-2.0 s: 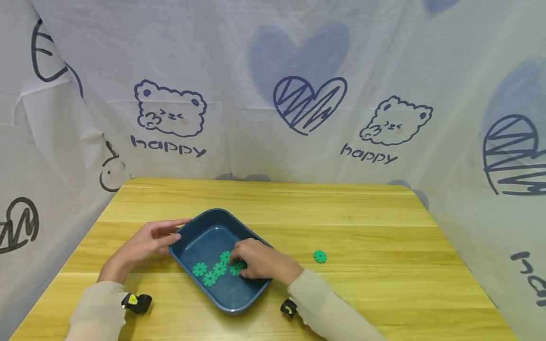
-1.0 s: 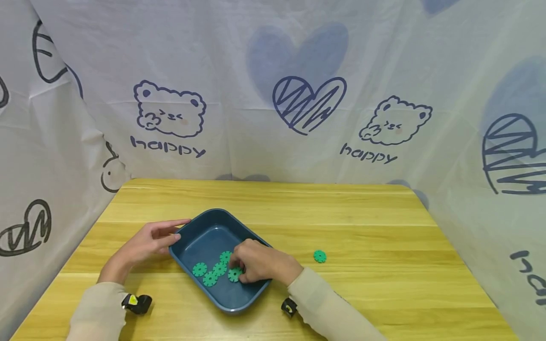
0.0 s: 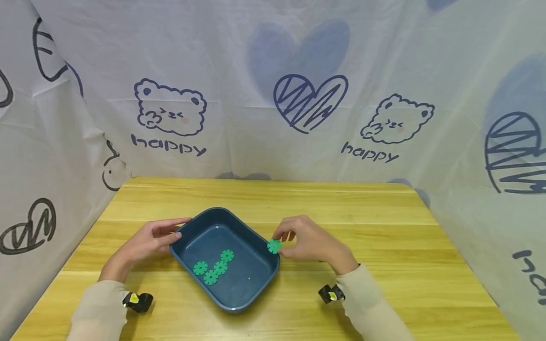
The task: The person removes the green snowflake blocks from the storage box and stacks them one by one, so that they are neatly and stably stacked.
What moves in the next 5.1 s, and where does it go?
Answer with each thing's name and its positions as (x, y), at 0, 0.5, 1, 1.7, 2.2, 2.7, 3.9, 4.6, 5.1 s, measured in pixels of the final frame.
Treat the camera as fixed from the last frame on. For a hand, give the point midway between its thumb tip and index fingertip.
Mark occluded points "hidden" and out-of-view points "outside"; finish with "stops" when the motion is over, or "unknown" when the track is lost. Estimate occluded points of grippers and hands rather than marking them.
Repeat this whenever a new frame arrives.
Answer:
green snowflake block: (274, 246) (303, 246) (320, 250) (320, 254) (321, 255) (321, 255) hidden (322, 255) (322, 255)
right hand: (273, 244) (300, 244) (316, 247) (317, 251) (317, 251) (317, 251) (256, 248) (226, 265) (215, 274)

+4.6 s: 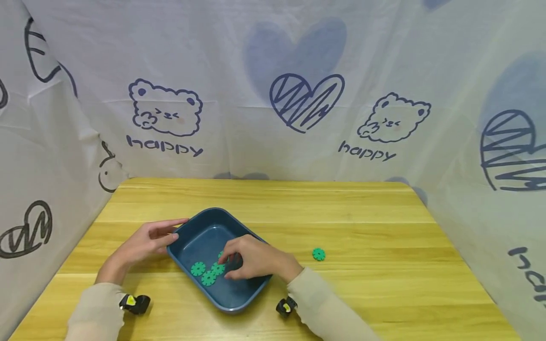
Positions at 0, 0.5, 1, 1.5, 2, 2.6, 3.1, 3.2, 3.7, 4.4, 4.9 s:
green snowflake block: (208, 278) (208, 278) (212, 284) (215, 284) (218, 284) (242, 263) (280, 250) (287, 249) (309, 247) (318, 252) (319, 254)
right hand: (224, 266) (213, 275) (212, 277) (215, 278) (220, 278) (244, 260) (279, 248) (286, 247) (305, 244) (314, 249) (313, 251)

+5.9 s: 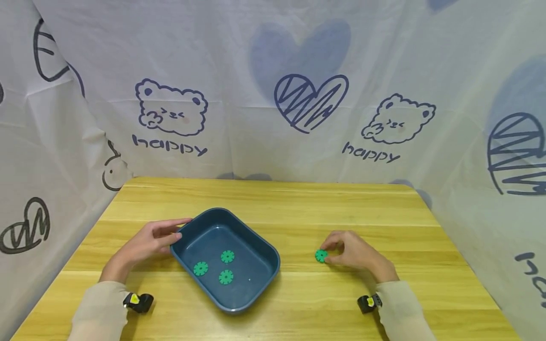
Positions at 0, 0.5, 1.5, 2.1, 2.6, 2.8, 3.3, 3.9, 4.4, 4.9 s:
green snowflake block: (226, 277) (226, 277) (226, 277) (226, 277) (226, 276) (226, 276) (226, 278) (228, 278) (228, 276) (243, 261)
right hand: (317, 252) (317, 251) (261, 250) (236, 261) (228, 269) (226, 272) (227, 273) (228, 272) (229, 269) (245, 258)

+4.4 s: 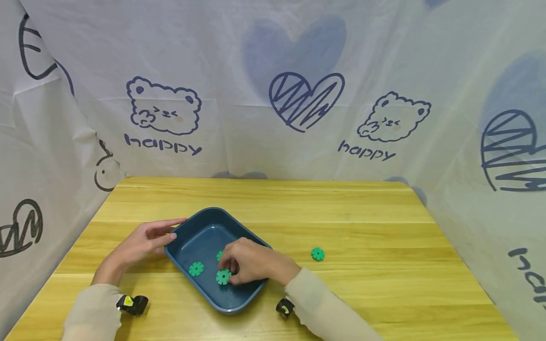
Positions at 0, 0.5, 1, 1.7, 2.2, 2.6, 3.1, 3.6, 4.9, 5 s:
green snowflake block: (224, 277) (239, 262) (269, 249) (303, 247) (316, 249) (318, 252) stops
right hand: (225, 270) (241, 258) (269, 246) (300, 244) (312, 246) (314, 249) (314, 251) (315, 249) (291, 241) (285, 242)

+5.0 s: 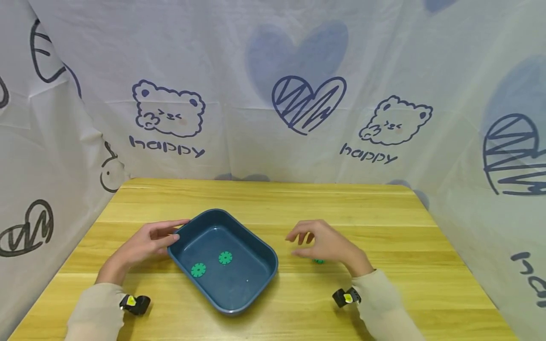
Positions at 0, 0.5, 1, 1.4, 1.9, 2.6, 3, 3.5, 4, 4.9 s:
green snowflake block: (225, 258) (225, 258) (225, 258) (225, 258) (225, 259) (229, 267) (230, 269) (229, 271) (227, 271) (268, 251)
right hand: (286, 244) (257, 249) (235, 257) (226, 260) (224, 259) (227, 262) (229, 263) (230, 265) (229, 265) (268, 249)

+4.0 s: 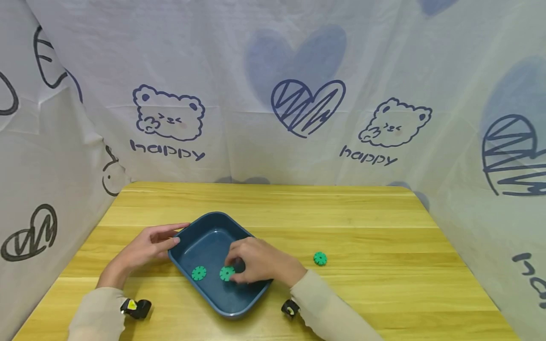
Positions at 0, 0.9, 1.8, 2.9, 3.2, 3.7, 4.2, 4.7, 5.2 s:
green snowflake block: (227, 274) (268, 254) (313, 250) (321, 255) stops
right hand: (229, 268) (268, 251) (310, 248) (317, 251) stops

